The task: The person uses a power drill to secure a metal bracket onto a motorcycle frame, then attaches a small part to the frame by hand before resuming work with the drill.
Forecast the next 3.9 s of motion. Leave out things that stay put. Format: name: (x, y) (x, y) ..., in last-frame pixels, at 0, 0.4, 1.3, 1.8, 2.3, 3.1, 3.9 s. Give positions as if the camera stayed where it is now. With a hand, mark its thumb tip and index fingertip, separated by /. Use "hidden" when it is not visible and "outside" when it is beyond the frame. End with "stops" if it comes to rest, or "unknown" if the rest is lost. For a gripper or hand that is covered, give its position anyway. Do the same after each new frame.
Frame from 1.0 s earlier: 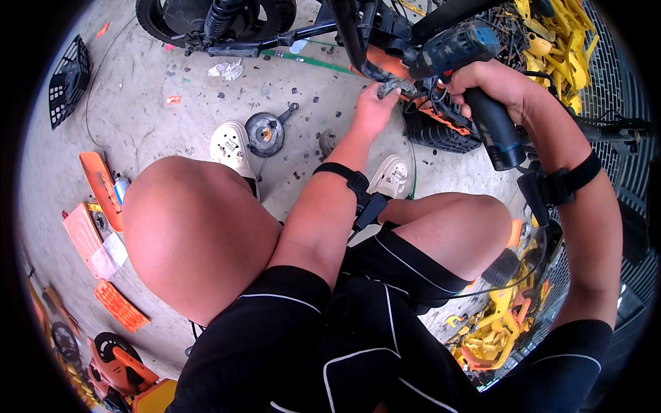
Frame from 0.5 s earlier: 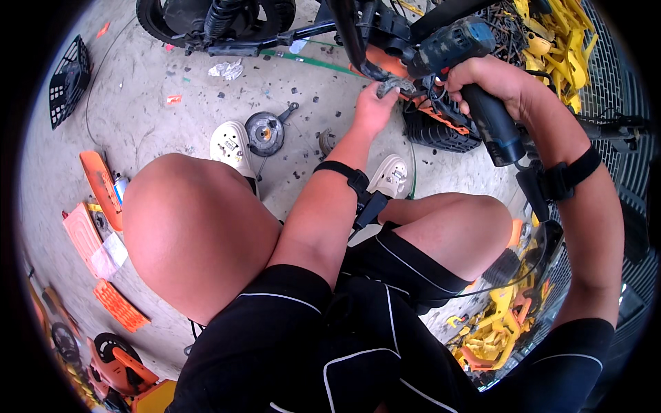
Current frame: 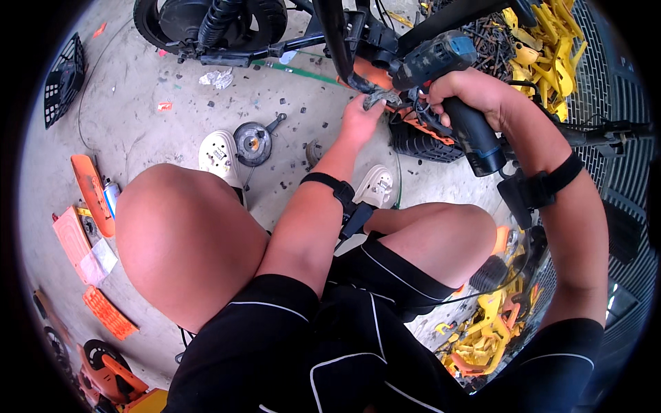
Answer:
blue and black cordless drill: (442, 61) (441, 57) (436, 58) (478, 93) (512, 156) (531, 167) (530, 165)
curved grey metal bracket: (379, 97) (377, 94) (376, 93) (378, 100) (325, 126) (407, 113) (505, 134)
left hand: (385, 100)/(378, 98) (384, 100)/(377, 97) (382, 98)/(377, 99) (383, 107)/(378, 113) (324, 125)/(323, 132) (406, 128)/(398, 117) (500, 150)/(482, 152)
right hand: (433, 100)/(434, 103) (435, 103)/(433, 103) (431, 100)/(429, 103) (455, 114)/(448, 113) (493, 165)/(485, 157) (515, 173)/(509, 163) (515, 168)/(511, 160)

